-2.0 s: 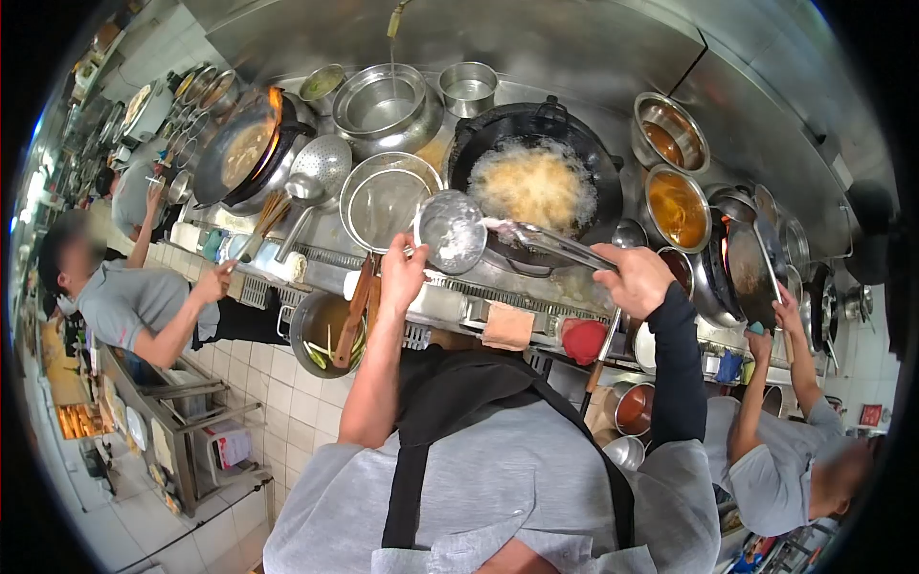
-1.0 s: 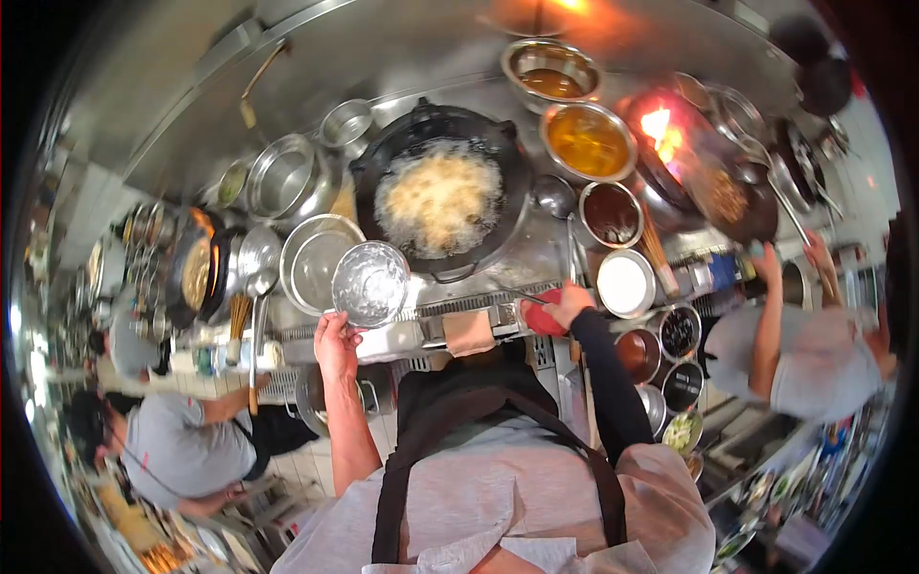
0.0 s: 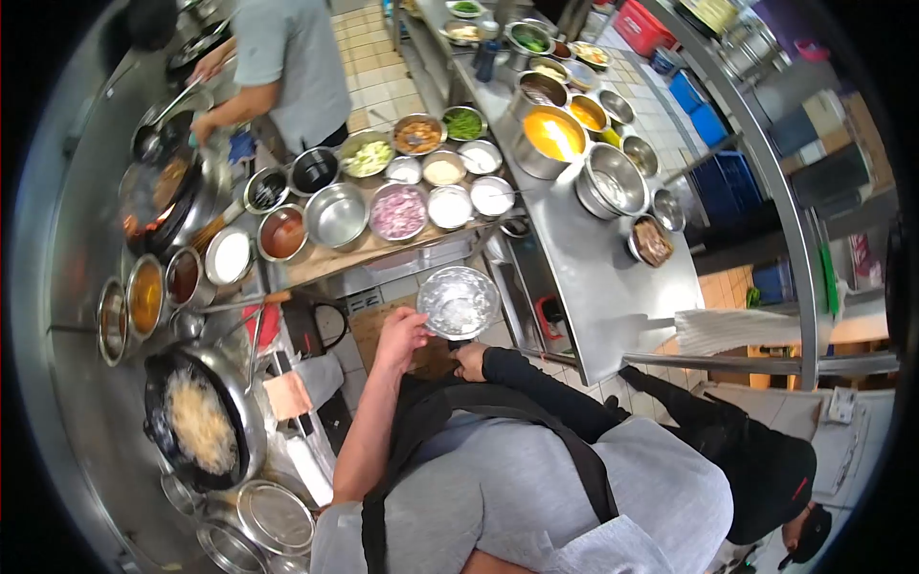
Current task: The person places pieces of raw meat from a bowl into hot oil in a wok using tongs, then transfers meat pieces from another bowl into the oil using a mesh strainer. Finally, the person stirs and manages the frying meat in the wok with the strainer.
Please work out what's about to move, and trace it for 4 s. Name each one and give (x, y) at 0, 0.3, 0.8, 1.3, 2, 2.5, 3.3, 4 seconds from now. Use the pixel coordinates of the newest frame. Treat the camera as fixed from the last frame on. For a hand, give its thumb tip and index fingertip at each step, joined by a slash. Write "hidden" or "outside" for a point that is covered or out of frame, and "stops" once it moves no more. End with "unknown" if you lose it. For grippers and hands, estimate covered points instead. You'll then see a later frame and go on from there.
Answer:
steel bowl with white residue: (458, 303) (567, 296) (622, 271) hidden hidden hidden hidden hidden
left hand: (424, 315)/(419, 316) (547, 288)/(541, 288) (433, 310)/(431, 310) (330, 451)/(340, 453) (376, 479)/(378, 478) (387, 460)/(388, 458) stops
right hand: (457, 376)/(454, 359) (509, 355)/(505, 341) (496, 332)/(491, 325) (374, 343)/(363, 334) (323, 344)/(323, 338) stops

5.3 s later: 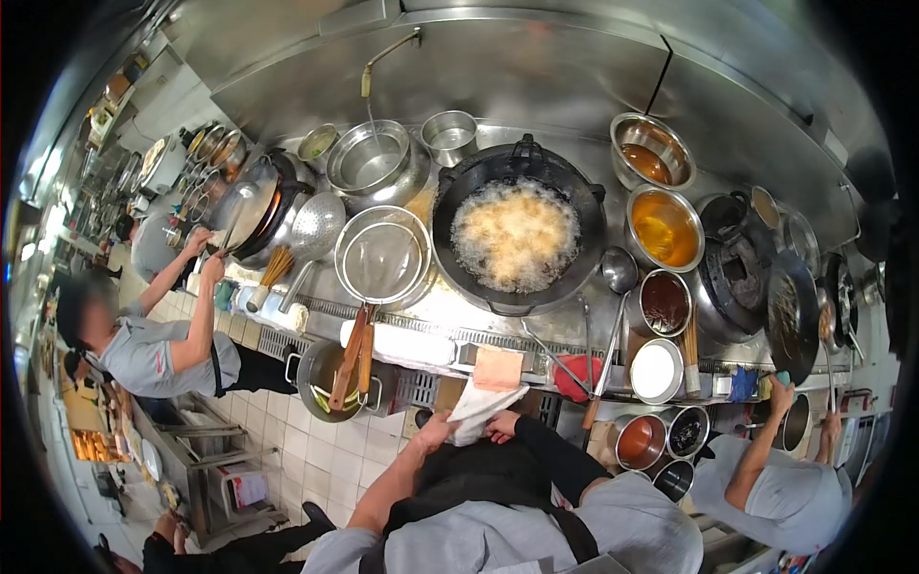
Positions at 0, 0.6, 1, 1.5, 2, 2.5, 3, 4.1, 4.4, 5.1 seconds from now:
small mesh strainer with wooden handle: (383, 261) (383, 261) (390, 259) (387, 246) (597, 196) (556, 230) (531, 231) (507, 212) (499, 235) (524, 189)
left hand: (463, 422)/(464, 415) (341, 396)/(355, 400) (341, 378)/(348, 374) (335, 377)/(345, 377) (368, 446)/(364, 442) (400, 406)/(394, 399) (510, 320)/(512, 312) (371, 428)/(372, 428) (365, 447)/(366, 454) (370, 423)/(371, 422)
right hand: (484, 429)/(485, 432) (392, 411)/(388, 410) (358, 382)/(357, 388) (391, 357)/(391, 366) (587, 335)/(610, 311) (587, 328)/(582, 318) (573, 329)/(565, 316) (516, 337)/(531, 295) (542, 366)/(546, 320) (543, 342)/(560, 305)

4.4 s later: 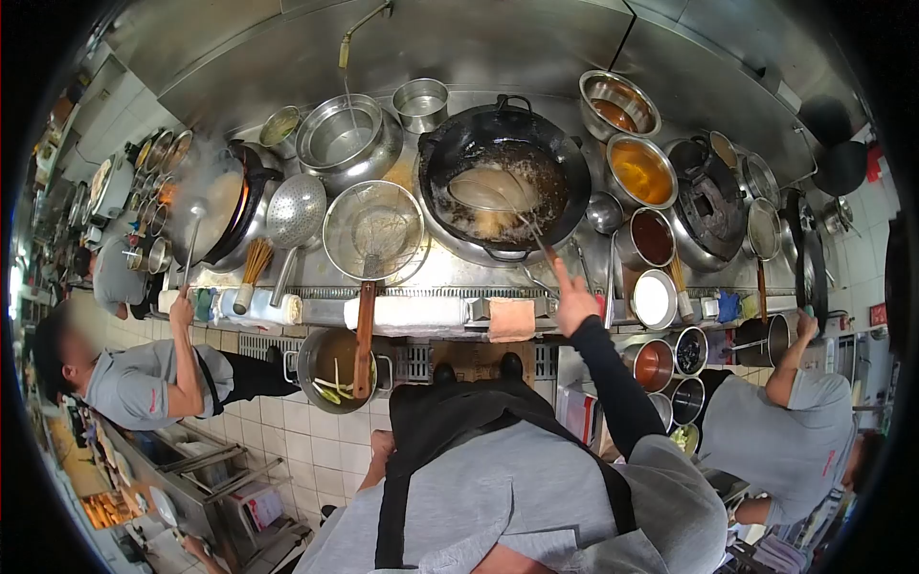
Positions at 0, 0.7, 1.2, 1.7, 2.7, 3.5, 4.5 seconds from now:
small mesh strainer with wooden handle: (490, 191) (516, 143) (511, 131) (570, 155) (549, 175) (479, 167) (508, 208)
left hand: (387, 431)/(389, 438) (388, 404)/(388, 403) (394, 420)/(394, 421) (393, 416)/(395, 420) (399, 436)/(398, 437) (396, 418)/(398, 418) (397, 408)/(399, 407)
right hand: (567, 302)/(564, 259) (571, 277)/(582, 241) (569, 267)/(582, 232) (599, 268)/(610, 243) (590, 279)/(587, 263) (572, 264)/(569, 230) (623, 319)/(616, 285)

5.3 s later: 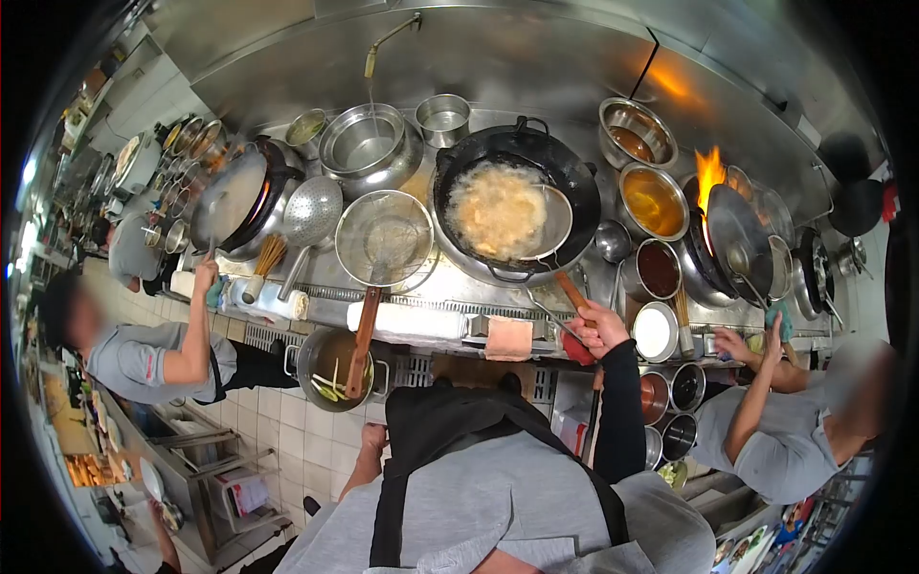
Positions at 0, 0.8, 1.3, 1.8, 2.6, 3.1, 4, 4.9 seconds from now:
small mesh strainer with wooden handle: (534, 222) (556, 204) (550, 197) (516, 161) (515, 170) (476, 193) (552, 197) (549, 211)
right hand: (582, 310)/(577, 301) (576, 309)/(576, 293) (576, 301)/(576, 285) (566, 278)/(575, 248) (578, 313)/(589, 274) (558, 319)/(564, 283) (593, 289)/(592, 277) (578, 318)/(575, 318)

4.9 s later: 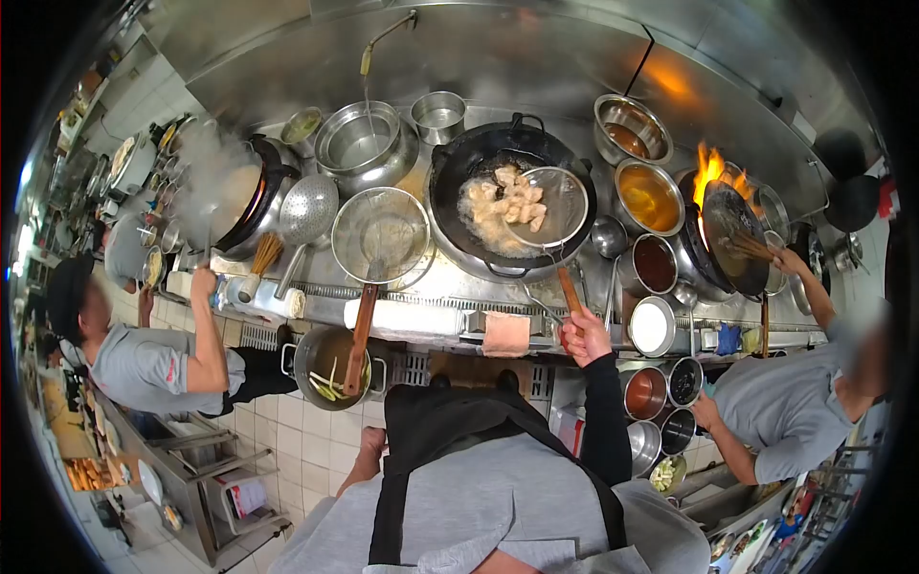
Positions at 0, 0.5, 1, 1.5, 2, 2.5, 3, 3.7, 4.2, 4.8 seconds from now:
small mesh strainer with wooden handle: (546, 207) (542, 189) (506, 165) (517, 182) (533, 152) (386, 240) stops
left hand: (385, 435)/(385, 434) (383, 425)/(384, 424) (378, 430)/(380, 433) (354, 419)/(355, 421) (349, 343)/(362, 346) (357, 351)/(362, 355) (356, 326)/(347, 320) (548, 506)/(551, 501) (550, 490)/(552, 485) (541, 499)/(543, 492)
right hand: (576, 312)/(573, 312) (573, 300)/(577, 283) (556, 284)/(565, 253) (556, 294)/(566, 262) (525, 297)/(545, 270) (412, 349)/(418, 331) (457, 410)/(459, 397) outside outside outside

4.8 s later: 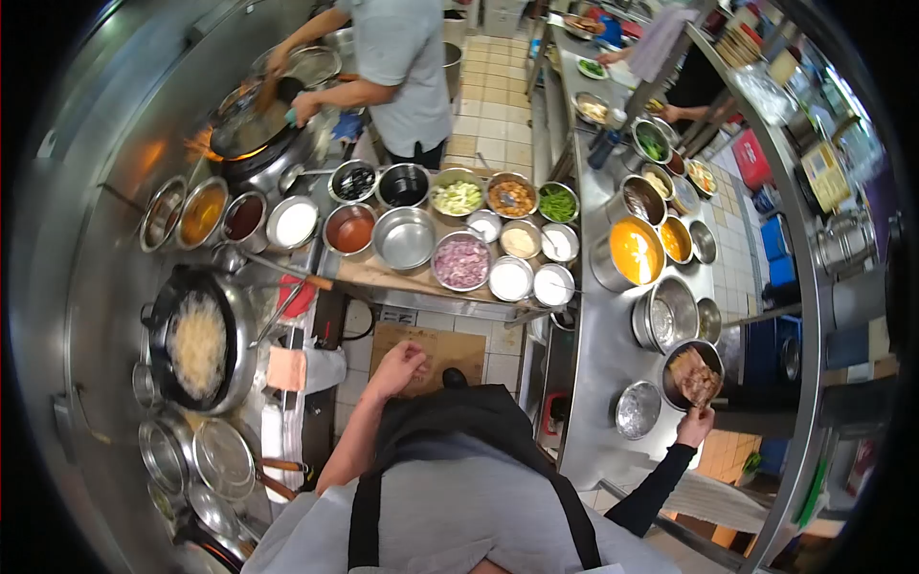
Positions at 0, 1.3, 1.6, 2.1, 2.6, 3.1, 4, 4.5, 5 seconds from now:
small mesh strainer with wooden handle: (225, 456) (214, 463) (161, 379) (170, 345) (158, 339) (167, 355) (176, 401) (181, 382) (177, 367)
steel bowl of meat slabs: (692, 375) (236, 519) (225, 495) (206, 464) (212, 475) (204, 476) (161, 424) (165, 414) (168, 426)
left hand: (422, 356)/(421, 350) (270, 534)/(274, 535) (260, 515)/(264, 518) (243, 490)/(246, 492) (249, 498)/(253, 500) (238, 497)/(241, 499) (167, 430)/(173, 431) (167, 419)/(172, 419) (178, 438)/(182, 440)
right hand: (693, 406)/(697, 412) (254, 456)/(260, 455) (218, 363)/(197, 351) (218, 324)/(203, 311) (199, 323)/(185, 310) (219, 338)/(202, 326) (233, 372)/(215, 363) (243, 368)/(229, 360) (229, 363)/(226, 361)

